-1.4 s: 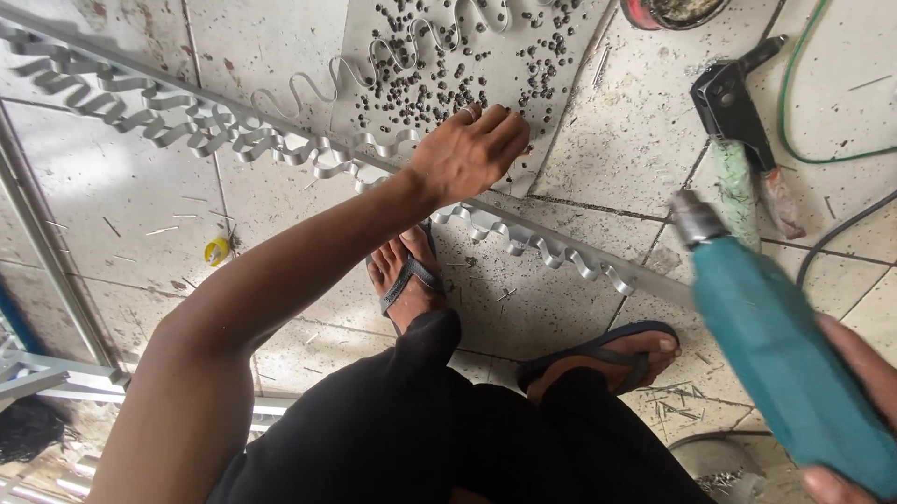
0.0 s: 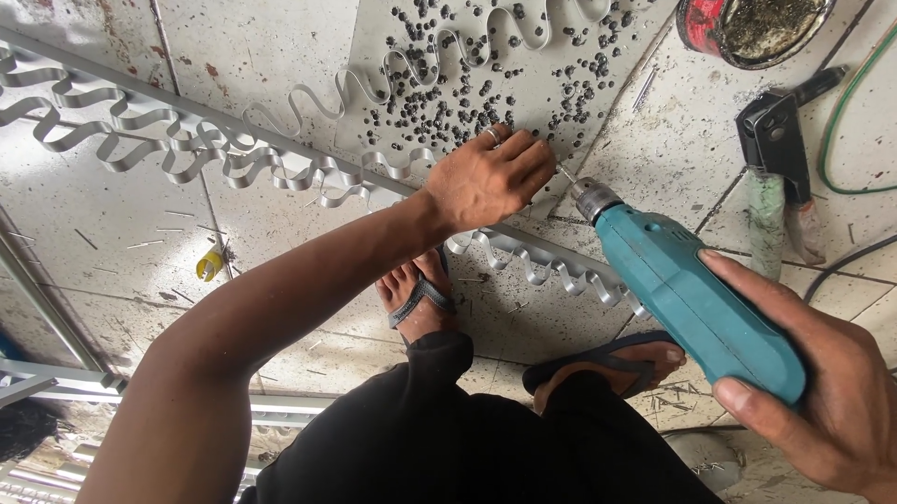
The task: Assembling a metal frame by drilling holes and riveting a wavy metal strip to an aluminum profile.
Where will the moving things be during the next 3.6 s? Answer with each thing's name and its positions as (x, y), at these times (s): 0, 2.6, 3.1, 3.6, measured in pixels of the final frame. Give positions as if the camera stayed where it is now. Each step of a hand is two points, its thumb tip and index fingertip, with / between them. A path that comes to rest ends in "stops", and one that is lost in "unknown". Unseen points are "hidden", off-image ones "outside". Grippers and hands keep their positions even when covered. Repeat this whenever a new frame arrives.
teal electric drill: (687, 301) hidden hidden outside
long aluminum profile with wavy strip attached: (350, 175) (405, 150) stops
wavy metal strip: (231, 168) (283, 75) (538, 145) (676, 183)
left hand: (534, 159)/(544, 159) (465, 212)/(473, 207) unknown

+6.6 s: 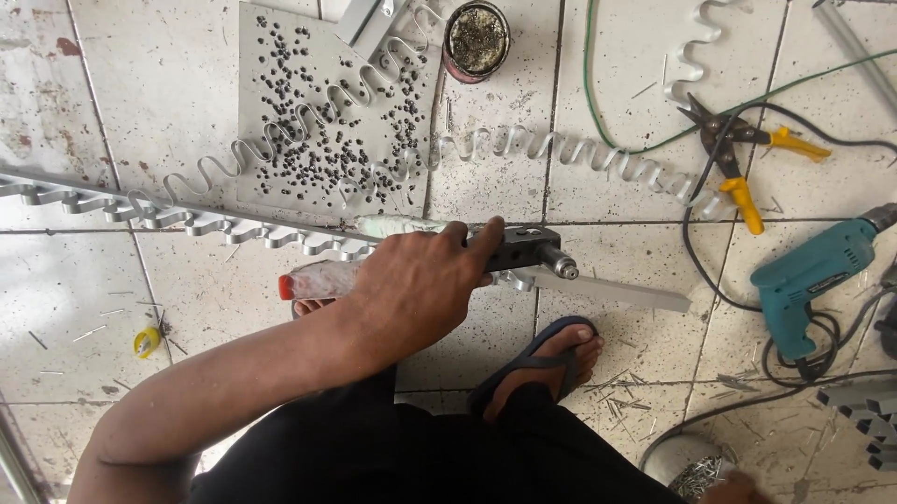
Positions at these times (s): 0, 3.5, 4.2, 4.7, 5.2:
hand rivet gun with wrapped handles: (455, 249) (693, 197) (657, 293) (524, 295) (539, 293)
wavy metal strip: (547, 146) (547, 146) (566, 153) (552, 182) (547, 188)
right hand: (774, 462)/(783, 482) (666, 201)/(665, 183) (644, 334)/(654, 288) (523, 311)/(478, 260) (515, 327)/(499, 266)

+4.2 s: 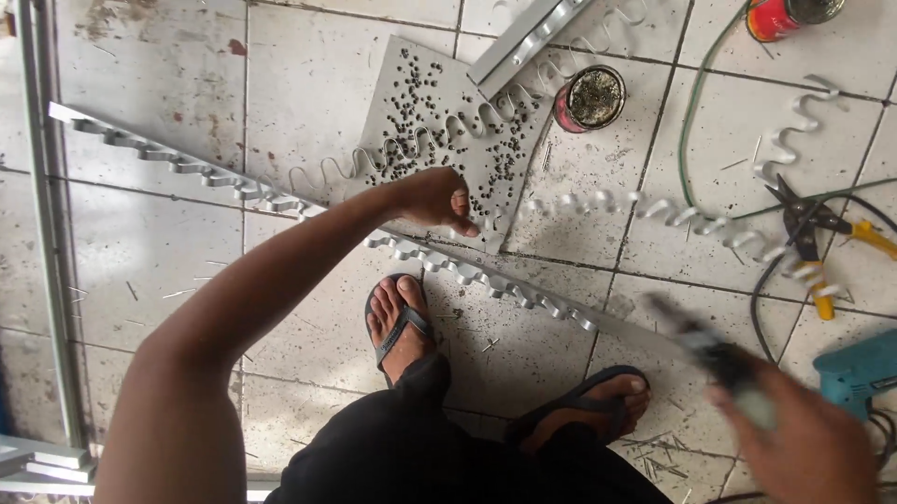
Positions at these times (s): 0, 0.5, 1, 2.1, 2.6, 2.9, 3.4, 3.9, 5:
hand rivet gun with wrapped handles: (722, 364) (584, 332) (593, 335) (614, 303) (669, 391) (662, 390) (654, 384) (659, 383) (664, 370)
long aluminum profile with wavy strip attached: (385, 241) (385, 241) (385, 241) (385, 241) (385, 241) (528, 258) (536, 267) (514, 260) (493, 267)
wavy metal strip: (673, 213) (682, 238) (680, 242) (749, 323) (748, 380) (767, 377) (752, 366) (750, 362) (752, 356)
left hand: (472, 232)/(464, 222) (541, 281)/(527, 259) (555, 290)/(539, 268) (609, 250)/(547, 283) (558, 340)/(571, 289) (581, 327)/(599, 311) (586, 319)/(604, 313) stops
right hand: (724, 399)/(738, 356) (614, 351)/(587, 294) (601, 364)/(598, 304) (609, 332)/(605, 304) (692, 428)/(676, 360) (680, 418)/(666, 363) (666, 413)/(659, 353) (673, 412)/(660, 351) (685, 378)/(679, 353)

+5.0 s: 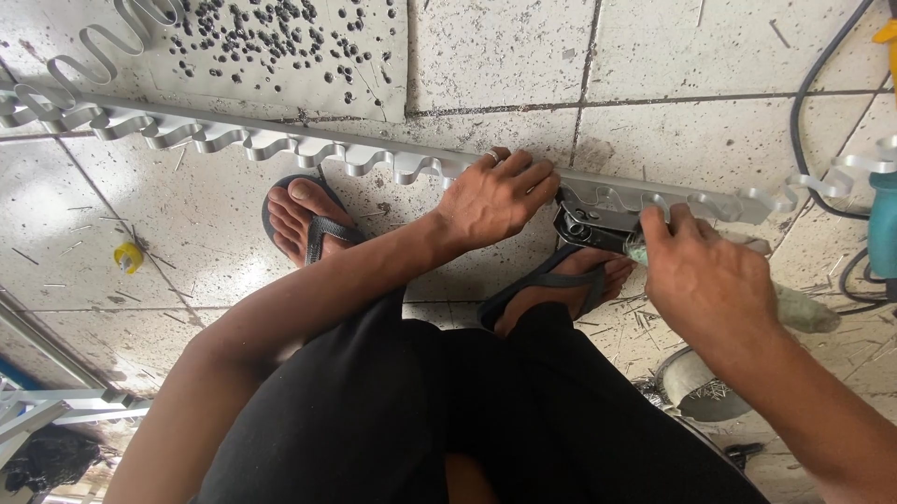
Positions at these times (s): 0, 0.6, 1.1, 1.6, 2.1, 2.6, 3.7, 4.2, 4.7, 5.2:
hand rivet gun with wrapped handles: (638, 245) (667, 273) (621, 252) (618, 269) (626, 290) (620, 262) (736, 225) (750, 219) (645, 56) (571, 20)
long aluminum profile with wavy strip attached: (378, 157) (277, 158) (277, 158) (277, 158) (277, 158) (277, 158) (275, 159) (275, 148) (300, 166) (264, 214)
wavy metal strip: (771, 200) (766, 150) (766, 150) (766, 150) (766, 150) (766, 150) (850, 127) (850, 126) outside (673, 177)
left hand: (537, 186)/(550, 178) (604, 255)/(665, 214) (593, 263)/(612, 230) (578, 259)/(600, 237) (586, 263)/(597, 241) (584, 266)/(602, 237) (420, 206)/(415, 159) (413, 191)/(422, 157) (381, 189)/(409, 180) (406, 207)/(412, 196)
right hand: (665, 253)/(661, 219) (625, 262)/(646, 228) (624, 276)/(658, 239) (609, 324)/(663, 223) (676, 293)/(707, 257) (621, 289)/(662, 253) (796, 320)/outside (884, 341)/outside (666, 134)/(736, 56) (595, 88)/(623, 14)

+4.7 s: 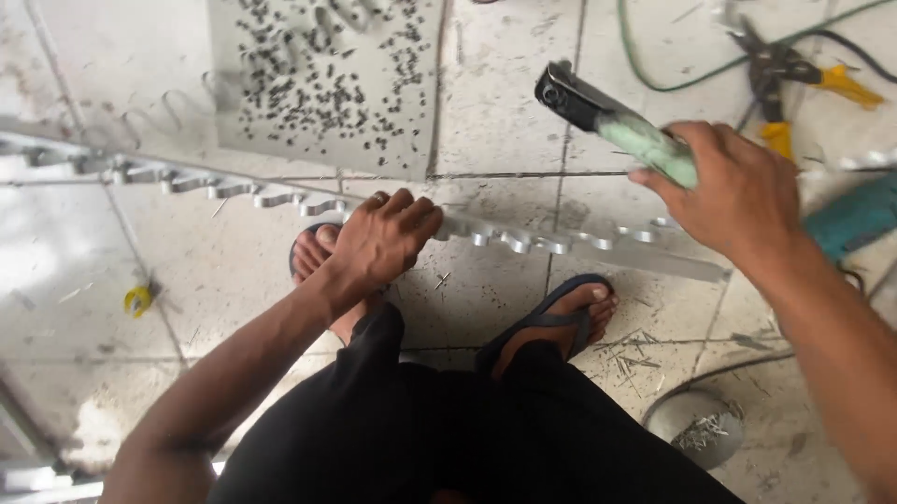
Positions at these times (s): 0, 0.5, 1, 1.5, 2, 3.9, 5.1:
hand rivet gun with wrapped handles: (617, 126) (559, 105) (569, 111) stops
yellow-handled tin snips: (782, 84) (782, 84) (782, 84) (782, 84) (782, 84) (782, 84) (836, 310)
long aluminum profile with wavy strip attached: (343, 204) (325, 232) (326, 183) (364, 169) (338, 177) (385, 167) (348, 173)
wavy metal strip: (813, 171) (644, 214) (650, 145) (763, 187) (737, 180) (703, 173) (690, 212)
left hand: (410, 225)/(436, 216) (439, 234)/(446, 223) (313, 200)/(329, 171) (298, 169)/(313, 149) (450, 184)/(455, 167) (569, 167)/(569, 164) (563, 174)/(570, 168)
right hand: (639, 176)/(678, 126) (580, 150)/(597, 102) (613, 157)/(609, 111) (646, 195)/(636, 175) (601, 187)/(619, 153) (747, 86)/(802, 45) (837, 318)/(797, 305)

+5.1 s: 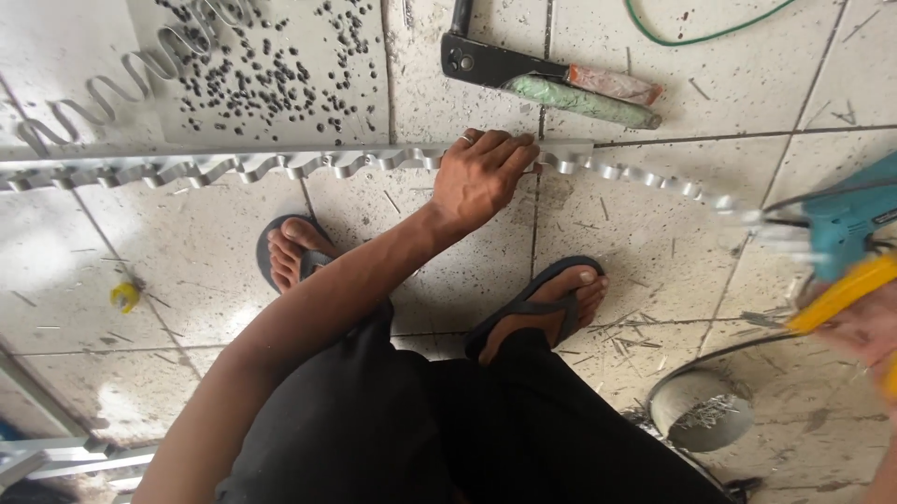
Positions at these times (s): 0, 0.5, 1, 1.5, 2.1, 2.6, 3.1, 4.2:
yellow-handled tin snips: (848, 294) (769, 329) (554, 265) (558, 257) (548, 241) (542, 240) (543, 241) hidden
long aluminum profile with wavy strip attached: (294, 162) (314, 158) (309, 157) (315, 155) (329, 154) (307, 155) (321, 156) (314, 157)
wavy metal strip: (680, 188) (678, 178) (688, 177) (690, 175) (691, 171) (671, 168) (682, 169) (683, 176)
left hand: (530, 152)/(538, 144) (540, 151)/(543, 146) (525, 147)/(537, 149) (531, 148)/(538, 149) (533, 147)/(535, 150) (519, 139)/(524, 149) (521, 140)/(526, 150) (508, 156)/(531, 142)
right hand: (845, 306)/(803, 288) (737, 398)/(737, 363) (541, 335)/(556, 304) (544, 319)/(562, 300) (516, 286)/(543, 284) (505, 300)/(532, 284) (510, 293)/(546, 277) unknown

